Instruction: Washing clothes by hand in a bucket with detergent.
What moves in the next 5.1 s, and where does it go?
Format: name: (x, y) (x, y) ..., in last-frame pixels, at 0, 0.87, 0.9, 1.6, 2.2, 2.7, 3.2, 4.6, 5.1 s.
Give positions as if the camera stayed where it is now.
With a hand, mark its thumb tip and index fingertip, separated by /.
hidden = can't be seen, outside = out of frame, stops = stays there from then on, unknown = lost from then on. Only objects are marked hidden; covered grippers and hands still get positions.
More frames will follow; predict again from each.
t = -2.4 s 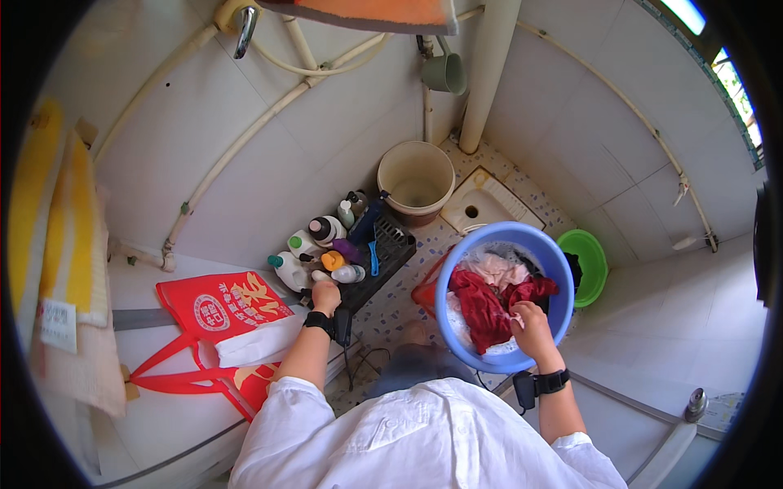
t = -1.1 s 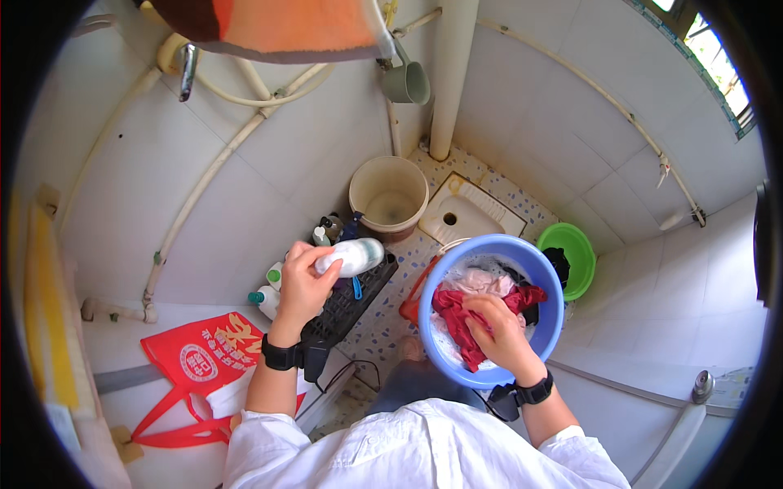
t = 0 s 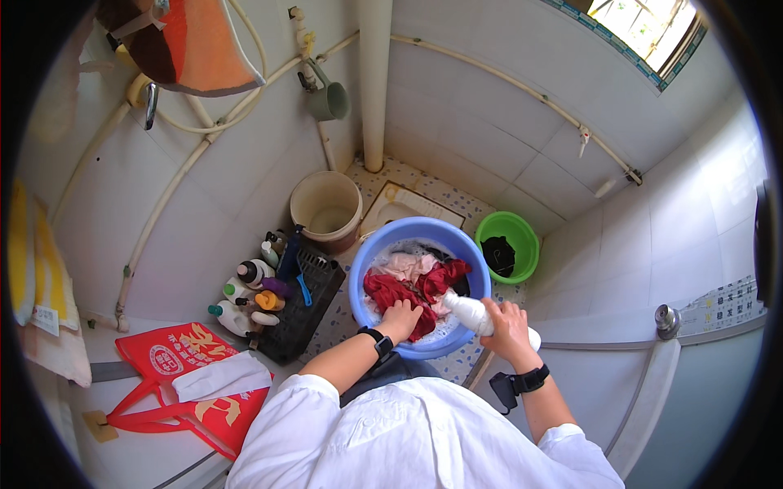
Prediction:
white detergent bottle: (480, 318) (471, 305) (471, 307) (502, 303) (479, 298) (468, 315) (467, 304) (482, 313) (474, 315)
red garment: (406, 296) (392, 296) (391, 299) (407, 282) (411, 287) (406, 298) (407, 289) (429, 307) (430, 305)
light pink garment: (409, 265) (409, 265) (409, 265) (409, 265) (434, 290) (424, 276) (429, 281) (397, 294) (395, 295)
left hand: (410, 320)/(413, 310) (370, 274)/(382, 276) (374, 275)/(385, 276) (448, 293)/(444, 271) (390, 258)/(413, 259) (384, 281)/(397, 278) (395, 282)/(400, 276) (428, 317)/(419, 292) (430, 315)/(413, 278)
right hand: (487, 332)/(488, 296) (482, 327)/(481, 288) (482, 327)/(481, 287) (503, 327)/(514, 289) (488, 318)/(488, 278) (482, 327)/(475, 291) (478, 327)/(473, 290) (493, 325)/(489, 291) (487, 336)/(482, 301)

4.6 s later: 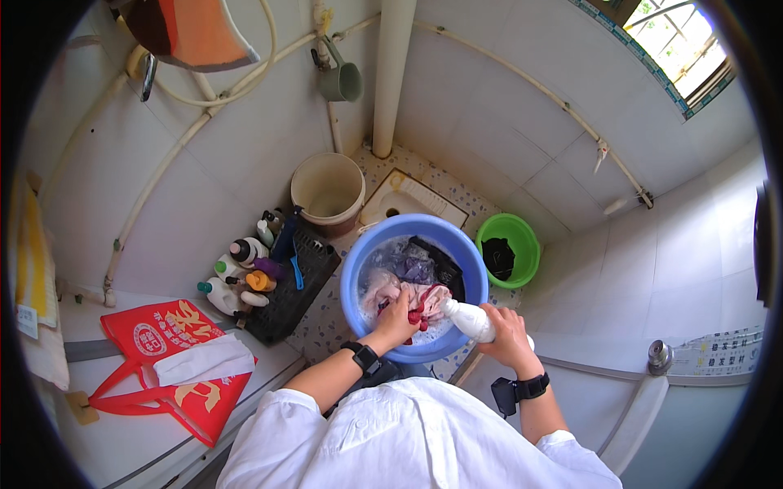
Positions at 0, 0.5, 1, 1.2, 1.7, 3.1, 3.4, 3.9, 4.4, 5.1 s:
white detergent bottle: (475, 323) (467, 324) (486, 319) (503, 315) (526, 303) (500, 311) (499, 318) (501, 317) (501, 316) (503, 323)
red garment: (421, 308) (422, 307) (420, 316) (452, 293) (592, 234) (436, 266) (430, 265) (428, 256) (424, 227) (412, 253)
light pink garment: (389, 291) (388, 291) (384, 293) (469, 281) (478, 302) (383, 255) (407, 284) (382, 265) (416, 276) (387, 275)
left hand: (419, 318)/(412, 291) (421, 316)/(408, 276) (429, 294)/(424, 290) (454, 253)/(449, 261) (549, 111)/(559, 136) (429, 225)/(429, 226) (413, 241)/(411, 230) (422, 261)/(424, 248) (407, 220)/(412, 216) (419, 283)/(414, 284)
right hand: (484, 336)/(485, 301) (477, 347)/(477, 310) (484, 345)/(497, 307) (496, 339)/(515, 300) (512, 326)/(539, 286) (495, 336)/(510, 297) (495, 340)/(510, 303) (496, 341)/(514, 303) (497, 340)/(512, 302) (497, 346)/(515, 308)

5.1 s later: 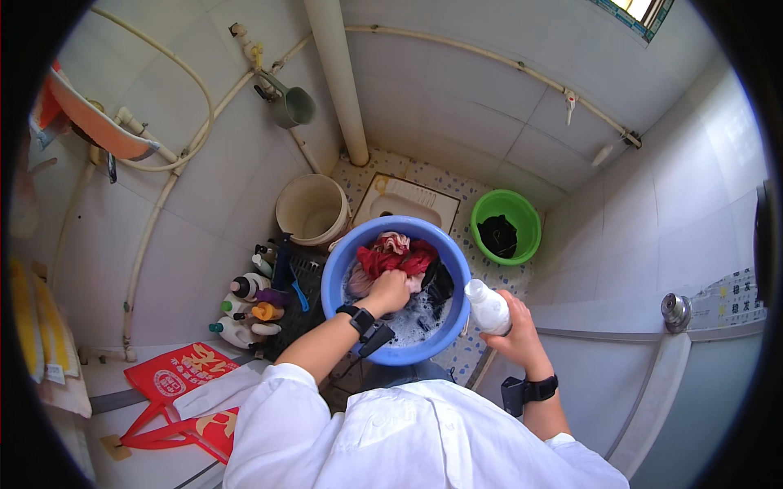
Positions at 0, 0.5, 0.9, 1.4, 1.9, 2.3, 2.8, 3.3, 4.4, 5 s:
white detergent bottle: (488, 309) (503, 307) (502, 302) (497, 284) (489, 283) (490, 280) (472, 292) (454, 287) (469, 280) (455, 286)
light pink garment: (371, 282) (452, 262) (446, 254) (444, 258) (443, 257) (426, 263) (411, 290) (409, 295) (397, 265) (390, 272)
left hand: (405, 283)/(402, 285) (453, 215)/(459, 225) (427, 259)/(429, 262) (426, 278)/(429, 283) (423, 270)/(424, 273) (391, 274)/(394, 276) (405, 319)/(402, 327) (408, 335)/(405, 341) (398, 277)/(401, 254) (366, 254)/(378, 264)
right hand: (487, 334)/(498, 292) (499, 333)/(513, 288) (498, 328)/(510, 284) (505, 307)/(508, 268) (503, 303)/(500, 264) (504, 298)/(502, 259) (490, 314)/(481, 273) (471, 309)/(461, 270) (480, 306)/(481, 266) (472, 307)/(469, 267)

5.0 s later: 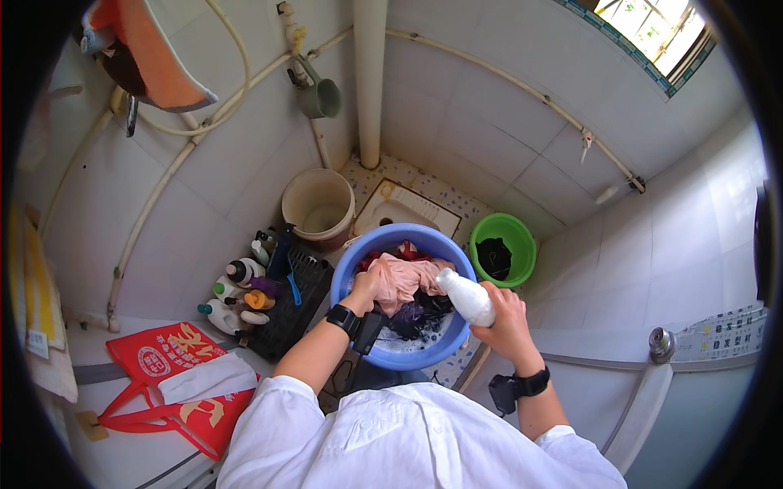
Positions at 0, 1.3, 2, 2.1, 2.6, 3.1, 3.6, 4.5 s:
white detergent bottle: (470, 300) (507, 312) (492, 311) (480, 315) (450, 316) (451, 316) (453, 301) (414, 292)
light pink garment: (401, 278) (398, 272) (419, 273) (406, 276) (384, 302) (382, 287) (399, 285) (403, 299)
left hand: (379, 257)/(387, 268) (429, 275)/(424, 271) (407, 231)/(422, 233) (385, 238)/(400, 238) (367, 296)/(369, 287) (364, 272)/(365, 256) (401, 286)/(407, 282) (400, 291)/(396, 258)
right hand: (482, 322)/(487, 283) (501, 337)/(521, 301) (495, 336)/(507, 297) (487, 337)/(494, 299) (468, 330)/(461, 294) (467, 336)/(462, 299) (468, 322)/(466, 286) (414, 318)/(417, 268)

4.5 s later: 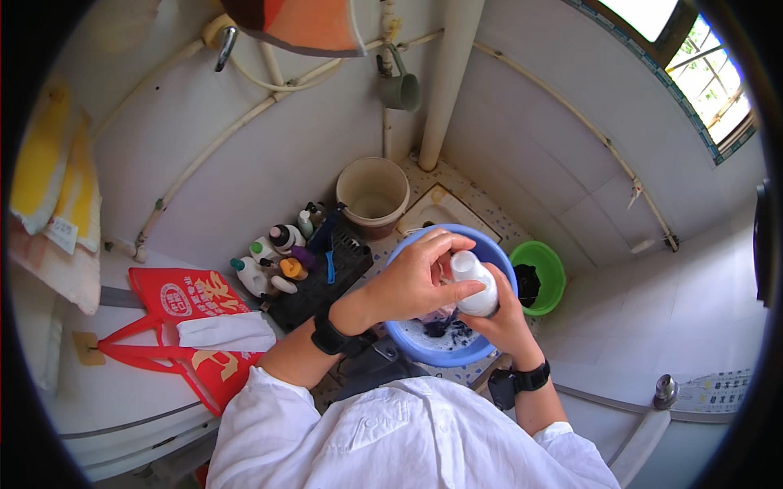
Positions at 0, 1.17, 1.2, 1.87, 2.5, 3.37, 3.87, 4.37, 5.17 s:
white detergent bottle: (475, 286) (300, 294) (301, 293) (306, 288) stops
left hand: (470, 280)/(470, 250) (298, 292)/(291, 289) (298, 292)/(291, 289) (302, 289)/(295, 283) (306, 278)/(299, 273) (308, 278)/(302, 272) (304, 279)/(297, 274) (302, 287)/(293, 284) (305, 283)/(282, 278)
right hand: (463, 312)/(478, 265) (451, 304)/(458, 290) (451, 303)/(458, 290) (454, 296)/(458, 286) (462, 299)/(464, 289) stops

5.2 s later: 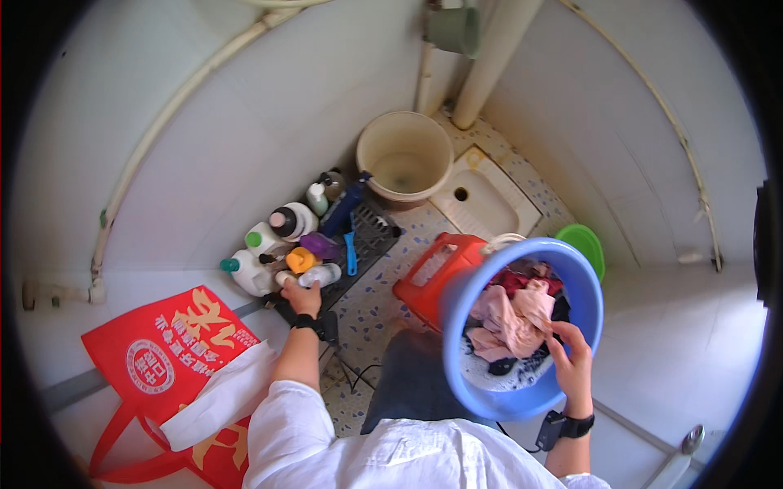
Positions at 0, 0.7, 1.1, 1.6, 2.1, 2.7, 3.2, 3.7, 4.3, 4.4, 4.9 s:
light pink garment: (511, 320) (508, 310) (514, 337) (523, 351) (541, 347) (526, 322) (520, 328) (550, 339) (530, 346) (534, 348) (540, 333)
left hand: (316, 279)/(287, 273) (504, 320)/(499, 335) (522, 339)/(525, 326) (520, 334)/(538, 335) (549, 330)/(552, 326) (525, 297)/(536, 308) (540, 313)/(544, 334) (519, 341)/(534, 323) (552, 331)/(555, 343) (553, 324)/(556, 336) (532, 334)/(537, 338)
right hand: (551, 339)/(555, 325) (518, 320)/(520, 297) (553, 330)/(544, 319) (563, 334)/(561, 315) (581, 324)/(561, 305) (548, 340)/(547, 327) (544, 322)/(542, 324) (584, 332)/(582, 299) (559, 313)/(561, 304) (567, 310)/(562, 305) (578, 333)/(580, 300)

